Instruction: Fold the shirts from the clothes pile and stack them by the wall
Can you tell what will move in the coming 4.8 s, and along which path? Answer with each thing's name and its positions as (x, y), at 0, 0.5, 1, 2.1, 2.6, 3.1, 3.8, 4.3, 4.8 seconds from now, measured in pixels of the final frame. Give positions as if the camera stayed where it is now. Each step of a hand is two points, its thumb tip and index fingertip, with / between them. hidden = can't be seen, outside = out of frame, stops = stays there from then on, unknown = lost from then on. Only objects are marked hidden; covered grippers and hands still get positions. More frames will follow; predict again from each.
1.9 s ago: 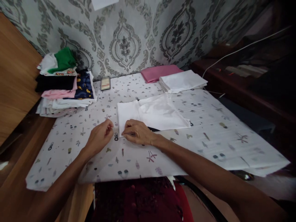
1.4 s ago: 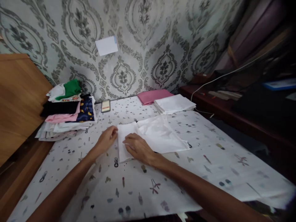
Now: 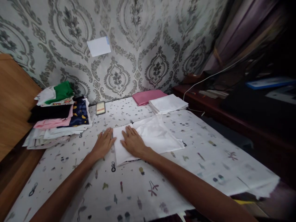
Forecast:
white shirt with black lettered trim: (147, 138) (146, 138) (156, 133) (159, 136) (157, 138) (159, 136) (166, 119) (167, 103) (171, 104)
left hand: (115, 138)/(114, 131) (120, 144)/(117, 143) (150, 125)/(147, 121) (168, 134)/(163, 125) (150, 120)/(147, 116) (153, 137)/(151, 136) (158, 118)/(155, 115) (157, 94)/(154, 95) (152, 105)/(150, 101)
right hand: (121, 140)/(123, 131) (128, 134)/(126, 127) (158, 118)/(144, 118) (160, 122)/(157, 117) (154, 125)/(150, 121) (154, 125)/(151, 120) (180, 109)/(181, 108) (185, 98)/(185, 96) (163, 102)/(163, 97)

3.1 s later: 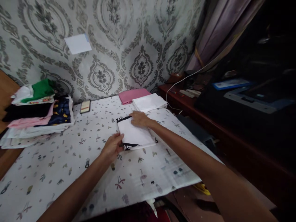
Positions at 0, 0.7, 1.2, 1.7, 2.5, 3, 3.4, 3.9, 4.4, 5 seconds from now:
white shirt with black lettered trim: (135, 133) (142, 117) (149, 101) stops
white tank top with black text: (23, 94) (23, 94) (23, 94) (23, 94) (25, 92) outside (84, 111) (94, 163) (89, 163) (88, 162)
left hand: (125, 133)/(125, 133) (130, 116)/(129, 113) (138, 92)/(136, 93) (133, 103)/(132, 99) (28, 98)/(29, 95) outside (48, 96)/(52, 99) (82, 143)/(89, 144) (45, 170)/(51, 175) (41, 167)/(52, 165)
right hand: (131, 122)/(129, 118) (154, 107)/(155, 106) (163, 97)/(164, 95) (143, 100)/(144, 96) (104, 132)/(102, 132) unknown

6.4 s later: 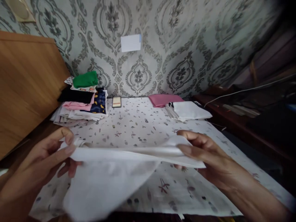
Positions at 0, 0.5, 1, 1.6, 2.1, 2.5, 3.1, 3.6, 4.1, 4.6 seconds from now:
white tank top with black text: (120, 170) (140, 95) (143, 123) (140, 140) (139, 145) (140, 146) (140, 148) stops
left hand: (79, 143)/(71, 146) (98, 93)/(94, 87) (119, 130)/(118, 128) (108, 156)/(106, 151) (125, 109)/(124, 108) (125, 106)/(124, 105) (120, 150)/(122, 152) (122, 162)/(124, 165) (125, 141)/(125, 141) (122, 133)/(121, 126)
right hand: (174, 145)/(179, 150) (180, 93)/(187, 101) (161, 133)/(168, 135) (175, 163)/(175, 159) (150, 111)/(151, 112) (147, 106)/(148, 106) (165, 156)/(160, 155) (168, 164)/(161, 163) (163, 143)/(157, 139) (161, 132)/(161, 125)

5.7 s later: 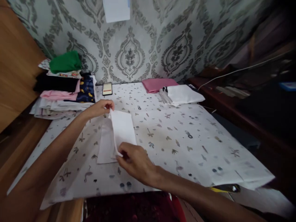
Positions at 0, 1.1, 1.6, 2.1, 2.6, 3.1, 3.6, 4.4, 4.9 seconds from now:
white tank top with black text: (118, 136) (114, 139) (123, 120) (131, 123) (127, 134) (133, 133) (127, 136) (134, 132) (182, 94)
left hand: (111, 112)/(113, 111) (116, 121)/(112, 120) (127, 110)/(118, 105) (129, 103)/(120, 97) (112, 132)/(106, 131) (122, 129)/(124, 122) (121, 135)/(124, 124) (119, 123)/(114, 124) (177, 89)/(169, 83)
right hand: (119, 155)/(122, 158) (123, 146)/(128, 148) (131, 129)/(128, 115) (142, 137)/(133, 127) (143, 129)/(141, 122) (136, 154)/(137, 155) (127, 137)/(128, 122) (148, 128)/(150, 125) (200, 86)/(199, 86)

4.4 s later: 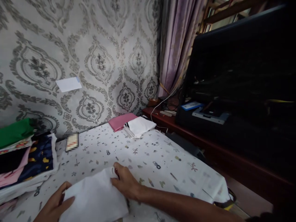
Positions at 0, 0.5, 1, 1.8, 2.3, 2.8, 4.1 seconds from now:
white tank top with black text: (95, 199) (136, 131) (140, 124) (142, 122) (140, 124) stops
green polo shirt: (15, 133) hidden hidden (9, 133) (1, 122) (82, 179) outside
left hand: (76, 193)/(73, 196) (128, 130)/(122, 125) (133, 125)/(131, 119) (38, 131)/(39, 127) outside (53, 143)/(52, 145) outside
right hand: (114, 181)/(115, 177) (145, 121)/(145, 120) (148, 117)/(146, 116) (135, 125)/(133, 123) (128, 139)/(125, 135) (95, 154)/(91, 154) (117, 193)/(117, 188)

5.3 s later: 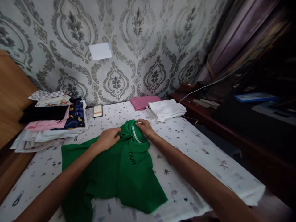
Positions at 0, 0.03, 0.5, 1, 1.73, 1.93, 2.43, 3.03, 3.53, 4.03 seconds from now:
green polo shirt: (113, 170) (114, 169) (111, 167) (112, 166) (115, 161) (114, 164) (110, 159) (110, 157) (106, 160) (108, 167)
left hand: (116, 134)/(119, 134) (114, 131)/(117, 130) (132, 127)/(137, 124) (131, 121)/(133, 122) (108, 122)/(108, 123) (89, 143)/(88, 139) (73, 137)/(72, 139) (67, 148)/(63, 146) (70, 204)/(72, 185) (67, 194)/(69, 192)
right hand: (135, 123)/(135, 125) (135, 123)/(135, 125) (140, 126)/(137, 124) (140, 143)/(142, 144) (146, 133)/(147, 135) (125, 122)/(125, 123) (115, 111)/(115, 111) (123, 131)/(120, 130) (149, 184)/(155, 189) (157, 197)/(158, 190)

